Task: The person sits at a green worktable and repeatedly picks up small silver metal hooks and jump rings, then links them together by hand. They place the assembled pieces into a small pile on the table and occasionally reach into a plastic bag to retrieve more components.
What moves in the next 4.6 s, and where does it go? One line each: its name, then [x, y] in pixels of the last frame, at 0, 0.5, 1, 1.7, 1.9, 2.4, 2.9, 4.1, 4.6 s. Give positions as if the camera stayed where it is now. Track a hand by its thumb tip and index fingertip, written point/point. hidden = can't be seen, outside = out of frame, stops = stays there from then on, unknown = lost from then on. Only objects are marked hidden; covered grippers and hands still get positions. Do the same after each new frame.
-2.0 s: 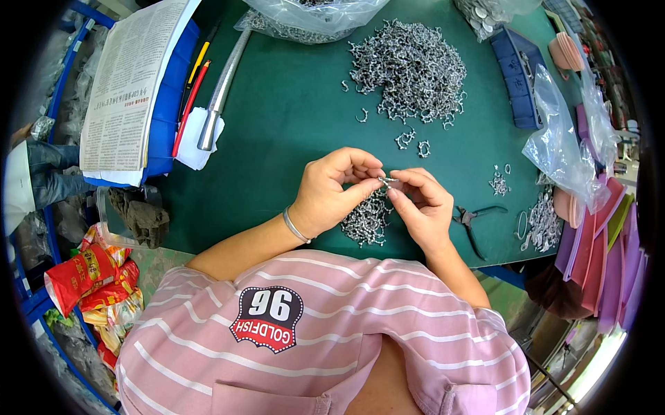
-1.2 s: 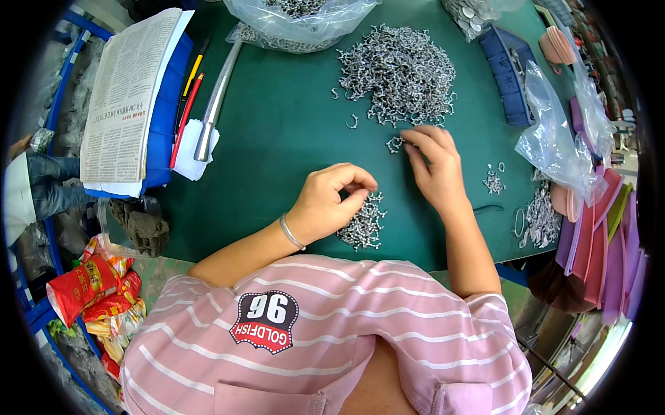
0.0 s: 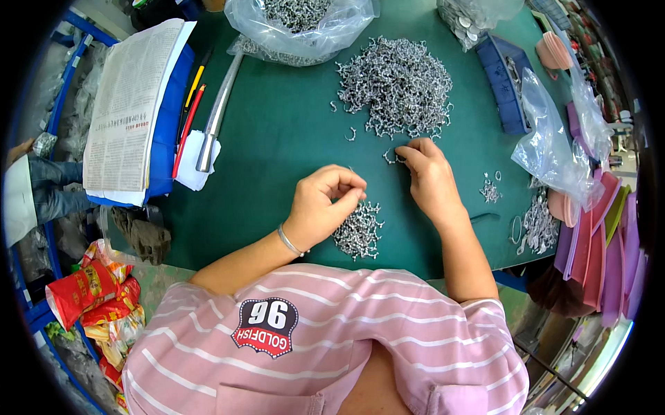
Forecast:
curved silver hook: [351, 135] [351, 135] [351, 135] [351, 135] [351, 135] [351, 135] [351, 135] [345, 148] [363, 205]
curved silver hook: [389, 158] [389, 158] [389, 158] [389, 158] [389, 158] [389, 158] [389, 158] [390, 190] [398, 208]
left hand: [356, 191]/[361, 185] [349, 177]/[357, 163] [349, 179]/[348, 169] [370, 197]/[372, 176] [373, 202]/[378, 182] [374, 200]/[375, 184] [364, 195]/[371, 190] [340, 154]/[345, 138] [357, 201]/[360, 195]
right hand: [411, 166]/[402, 152] [408, 165]/[402, 158] [394, 195]/[387, 185] [387, 196]/[385, 186] [386, 197]/[384, 183] [382, 199]/[379, 186] [392, 199]/[384, 186] [387, 193]/[385, 184] [402, 205]/[388, 202]

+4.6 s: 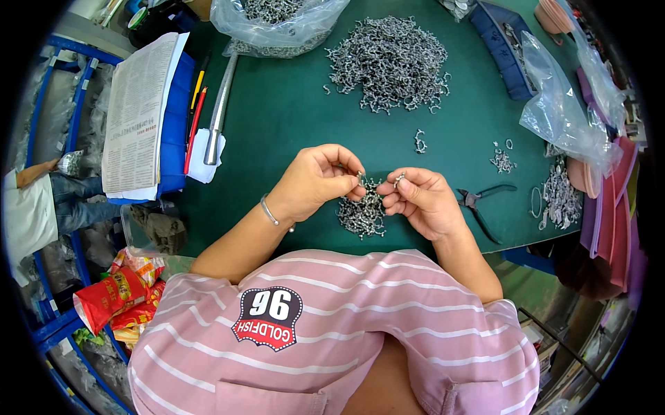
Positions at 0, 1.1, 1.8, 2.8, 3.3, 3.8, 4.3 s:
curved silver hook: [361, 179] [351, 178] [375, 204] [379, 194] [379, 185] [381, 178] [372, 170]
curved silver hook: [398, 181] [377, 198] hidden hidden hidden hidden hidden
left hand: [356, 177]/[359, 171] [349, 183]/[351, 177] [373, 210]/[375, 203] [378, 195]/[376, 194] [375, 184]/[376, 183] [380, 180]/[379, 176] [365, 164]/[369, 153]
right hand: [404, 178]/[389, 176] [376, 206]/[379, 195] [378, 208]/[383, 203] [376, 203]/[388, 199] [382, 192]/[393, 189] [384, 185]/[396, 184] [532, 63]/[532, 59]

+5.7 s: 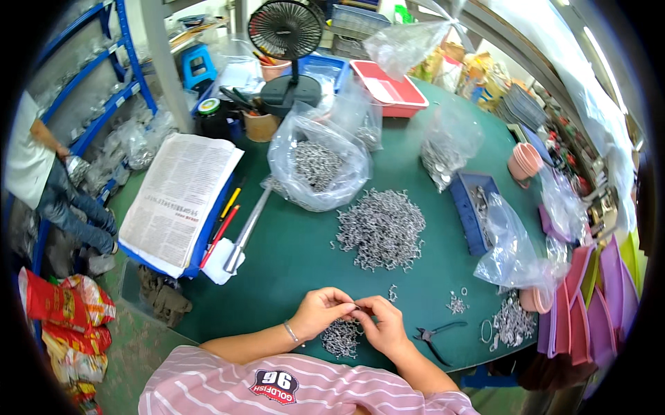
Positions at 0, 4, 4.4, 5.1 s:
right hand: [355, 312]/[356, 303] [375, 326]/[401, 296] [376, 326]/[383, 313] [395, 290]/[396, 287]

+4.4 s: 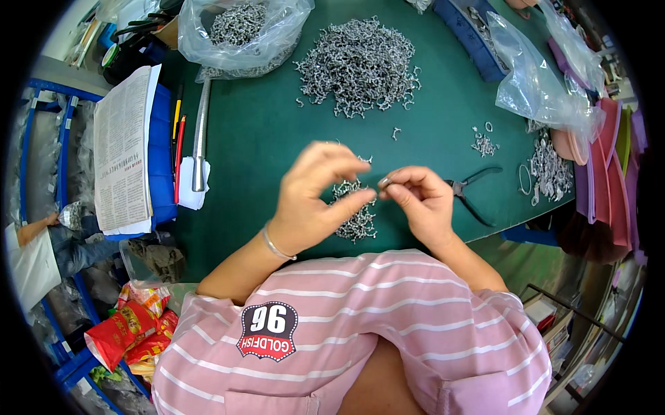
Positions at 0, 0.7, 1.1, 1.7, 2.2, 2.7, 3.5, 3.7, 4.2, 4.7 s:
small pile of silver hooks: [354, 216] [354, 216] [354, 216] [354, 216] [354, 216] [354, 216] [354, 216] [354, 216] [354, 216] [339, 191]
curved silver hook: [334, 146] [334, 146] [334, 146] [334, 146] [336, 145] [347, 163] [359, 183] [360, 184] hidden hidden
curved silver hook: [365, 159] [365, 159] [365, 159] [365, 159] [371, 172] [372, 177] [365, 178] [367, 180] hidden hidden
curved silver hook: [396, 133] [394, 139] [359, 177] hidden hidden hidden hidden hidden hidden hidden
left hand: [363, 190]/[359, 170] [345, 179]/[348, 172] [359, 189]/[361, 172] [342, 177]/[343, 171] [335, 152]/[335, 140] [340, 166]/[341, 159] [349, 183]/[348, 164] [348, 181]/[348, 164] [329, 231]/[335, 175] [336, 208]/[337, 172]
right hand: [388, 192]/[391, 172] [402, 138]/[402, 134] [375, 176]/[370, 171] [379, 156]/[378, 150] [376, 172]/[373, 166] [374, 182]/[370, 171] [366, 181]/[371, 160] [367, 182]/[372, 161] [379, 228]/[369, 178] [353, 209]/[342, 174]

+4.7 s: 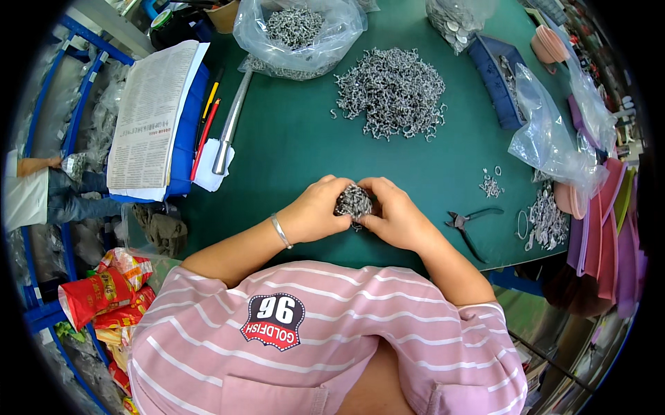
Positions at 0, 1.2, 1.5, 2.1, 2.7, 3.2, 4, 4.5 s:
left hand: [345, 219]/[354, 185] outside [298, 13]/outside [363, 121]/[369, 120] [301, 4]/[308, 9] [370, 132]/[370, 110] [365, 164]/[365, 154] [363, 191]/[367, 183]
right hand: [362, 222]/[359, 188] [360, 202]/[368, 190] [363, 199]/[371, 189] [369, 191]/[386, 190] [411, 153]/[413, 151] [379, 217]/[381, 209] [404, 182]/[402, 173] [391, 185]/[393, 178]

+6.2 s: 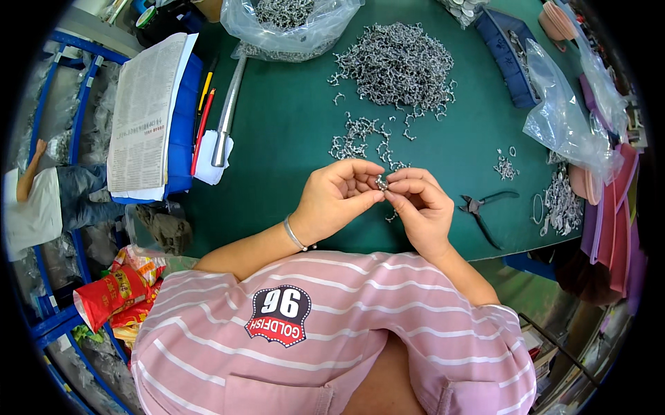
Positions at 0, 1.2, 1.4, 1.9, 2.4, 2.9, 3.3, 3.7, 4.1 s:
curved silver hook: [381, 184] [383, 190] [385, 186] [364, 211] [367, 222] stops
curved silver hook: hidden hidden hidden hidden [398, 169] [409, 173] [405, 182] [401, 187] [384, 215]
curved silver hook: hidden hidden hidden hidden hidden [399, 174] [392, 180] [384, 185] [359, 209]
left hand: [378, 195]/[381, 169] [376, 198]/[376, 171] [373, 194]/[375, 170] [355, 208]/[359, 203] [374, 186]/[378, 177] [388, 175]/[388, 169] [382, 185]/[381, 179] [375, 188]/[374, 182] [352, 207]/[357, 200]
right hand: [389, 196]/[391, 188] [391, 196]/[404, 187] [391, 193]/[402, 184] [380, 211]/[380, 209] [409, 169]/[409, 164] [416, 176]/[416, 172] [411, 182]/[409, 171] [407, 187]/[405, 178] [393, 214]/[390, 206]

